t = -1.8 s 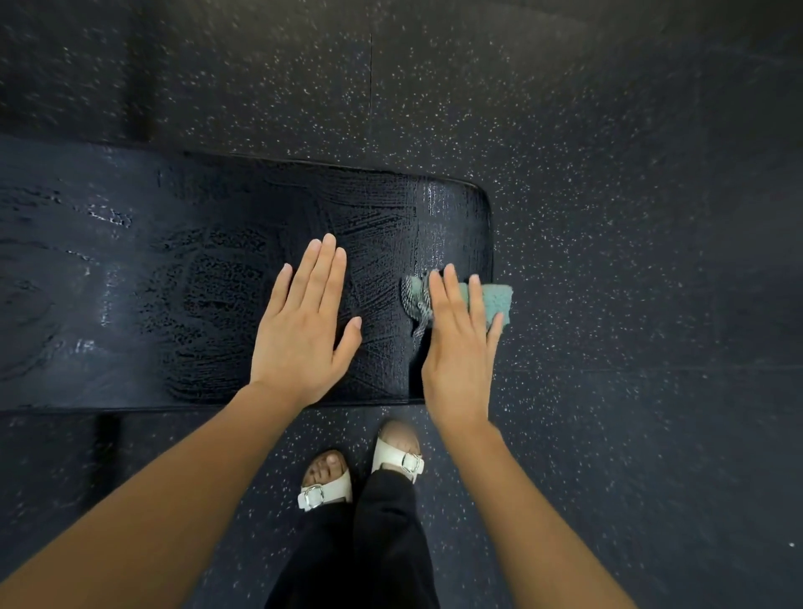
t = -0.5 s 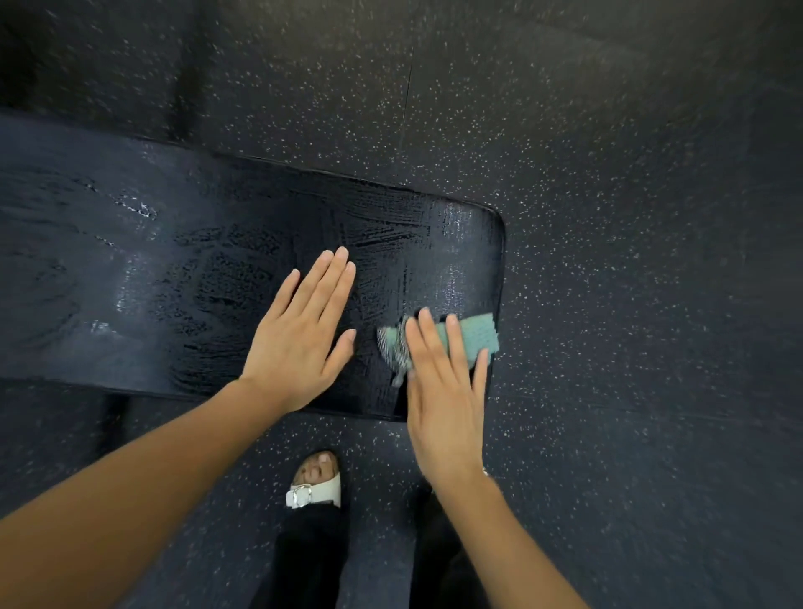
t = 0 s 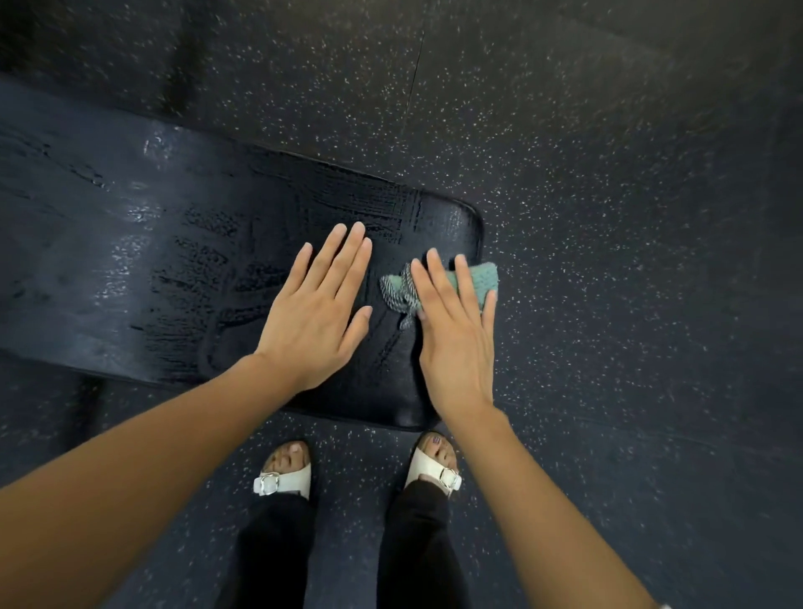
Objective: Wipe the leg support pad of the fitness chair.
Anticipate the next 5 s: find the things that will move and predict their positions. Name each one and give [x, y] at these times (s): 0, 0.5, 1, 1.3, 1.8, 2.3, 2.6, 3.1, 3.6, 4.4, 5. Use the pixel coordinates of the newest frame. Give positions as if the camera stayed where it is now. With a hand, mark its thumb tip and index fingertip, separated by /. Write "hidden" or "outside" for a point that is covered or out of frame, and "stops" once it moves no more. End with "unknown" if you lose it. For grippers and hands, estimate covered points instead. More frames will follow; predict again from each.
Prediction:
green cleaning cloth: [437, 289] [440, 337] [453, 229] [449, 289] [446, 243] [419, 397] [425, 354] [448, 231] [449, 258] [436, 218] [362, 194]
left hand: [367, 300]/[361, 238] [391, 290]/[383, 231] [392, 290]/[386, 228] [391, 290]/[385, 229] [391, 291]/[384, 228] [392, 291]/[386, 229] [392, 291]/[386, 230] [393, 290]/[385, 229] [391, 286]/[373, 226] [392, 253]/[347, 216] [392, 247]/[345, 222]
right hand: [430, 315]/[422, 258] [437, 364]/[434, 308] [459, 245]/[453, 199] [445, 309]/[449, 259] [459, 263]/[455, 212] [408, 428]/[411, 367] [428, 376]/[431, 315] [458, 251]/[447, 191] [445, 283]/[431, 236] [449, 238]/[409, 204] [381, 192]/[330, 170]

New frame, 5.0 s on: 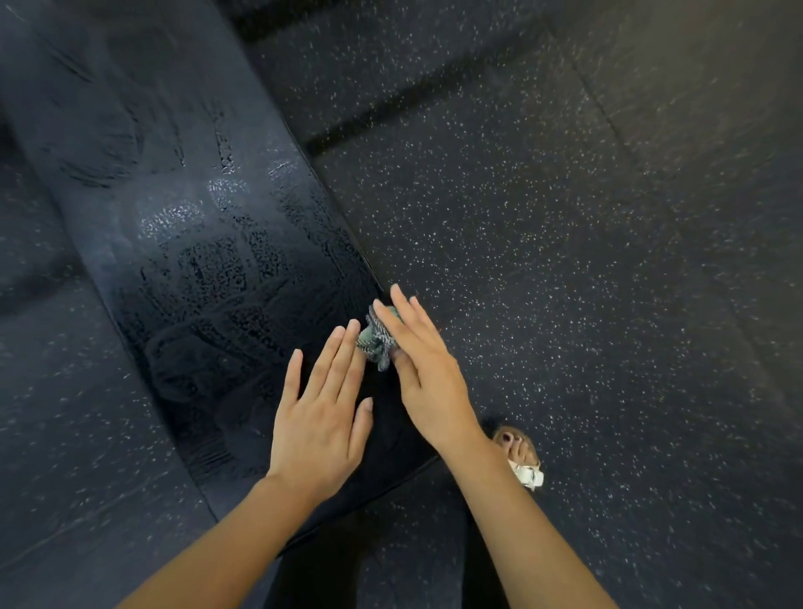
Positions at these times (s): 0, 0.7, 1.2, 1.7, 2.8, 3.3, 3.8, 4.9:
green cleaning cloth: [381, 335] [406, 374] [380, 300] [387, 318] [350, 248] [326, 205] [316, 191] [290, 144]
left hand: [365, 391]/[354, 338] [350, 268]/[319, 220] [345, 266]/[315, 221] [344, 265]/[313, 218] [291, 168]/[258, 121] [282, 157]/[251, 110] [280, 152]/[246, 106] [269, 153]/[237, 111]
right hand: [399, 345]/[375, 298] [403, 378]/[388, 328] [376, 286]/[370, 244] [382, 309]/[387, 258] [348, 232]/[347, 193] [327, 188]/[324, 156] [314, 163]/[309, 139] [284, 116]/[281, 88]

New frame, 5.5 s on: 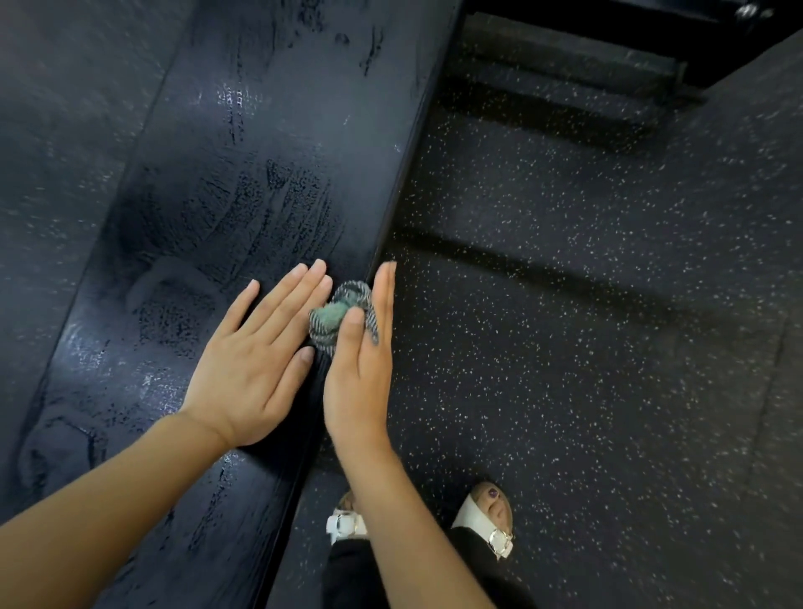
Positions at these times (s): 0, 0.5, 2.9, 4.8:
green cleaning cloth: [343, 316] [341, 316] [409, 140] hidden
left hand: [308, 341]/[323, 276] [303, 329]/[311, 266] [355, 184]/[366, 117] [389, 65]/[421, 13]
right hand: [356, 306]/[388, 263] [351, 302]/[387, 258] [421, 108]/[443, 81] unknown

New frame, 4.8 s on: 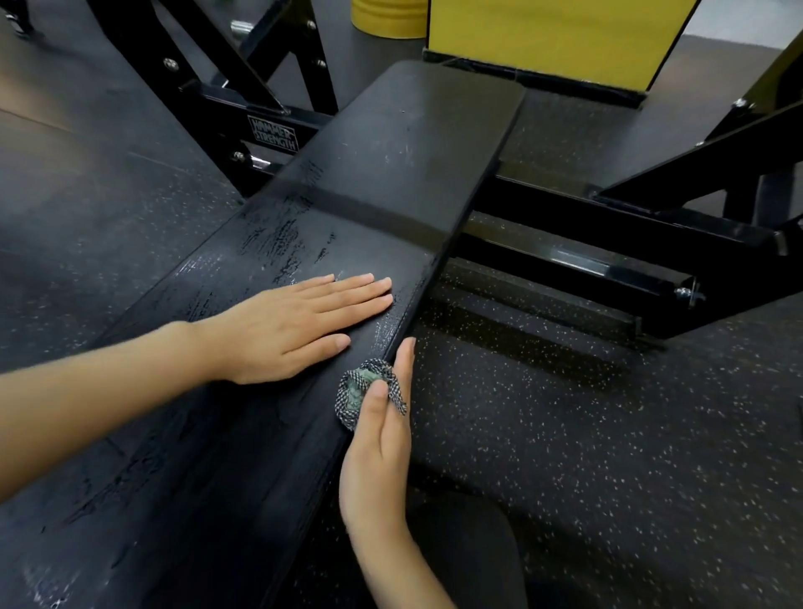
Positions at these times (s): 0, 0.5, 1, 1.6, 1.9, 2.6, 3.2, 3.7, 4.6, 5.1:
green cleaning cloth: hidden [425, 294] [376, 348] [415, 292] [382, 362] [427, 273] [407, 302] [430, 262] [452, 215] [454, 213]
left hand: [349, 334]/[387, 293] [353, 335]/[387, 274] [354, 331]/[390, 269] [356, 327]/[391, 270] [356, 327]/[391, 268] [357, 323]/[392, 268] [364, 312]/[398, 258] [381, 275]/[412, 231] [403, 236]/[432, 198] [409, 223]/[441, 189]

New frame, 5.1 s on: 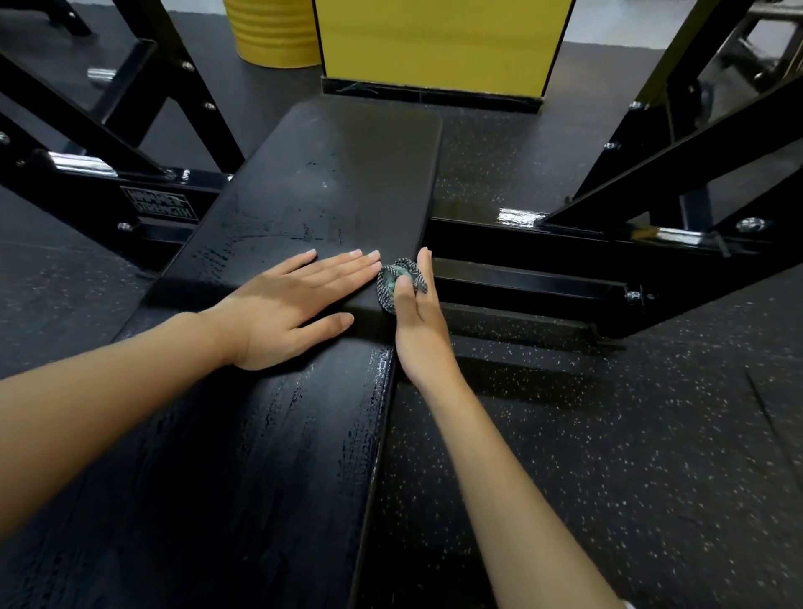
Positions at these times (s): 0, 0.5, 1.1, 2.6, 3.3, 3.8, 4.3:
green cleaning cloth: [400, 283] [392, 338] [410, 256] [409, 258] [419, 211] [413, 214] [415, 226]
left hand: [350, 315]/[380, 260] [358, 293]/[380, 243] [370, 258]/[389, 214] [380, 235]/[397, 193] [381, 226]/[397, 187] stops
right hand: [400, 272]/[423, 243] [396, 320]/[414, 276] [416, 241]/[429, 216] [413, 248]/[431, 211] [423, 195]/[437, 177] [417, 195]/[431, 169] [408, 224]/[435, 191]

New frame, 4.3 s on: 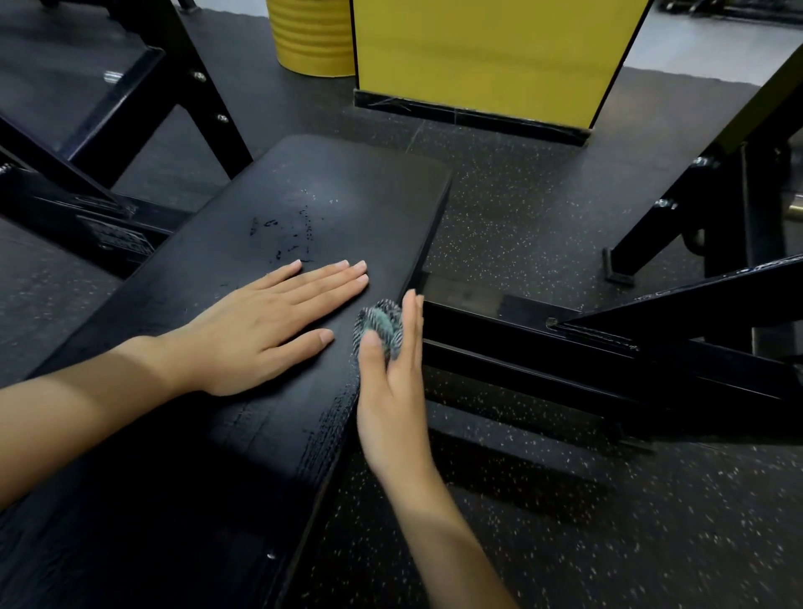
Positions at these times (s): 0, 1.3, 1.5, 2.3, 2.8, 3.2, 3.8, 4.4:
green cleaning cloth: [378, 330] [403, 267] [401, 259] [424, 214] [422, 208] [434, 176] [418, 222] [430, 190]
left hand: [331, 328]/[365, 274] [356, 296]/[381, 244] [360, 284]/[385, 234] [381, 250]/[399, 206] [382, 247]/[398, 204] stops
right hand: [367, 329]/[412, 284] [400, 260]/[427, 224] [405, 244]/[430, 211] [422, 211]/[448, 189] [431, 194]/[450, 174] [444, 164]/[455, 154] [429, 203]/[443, 179] [435, 184]/[449, 164]

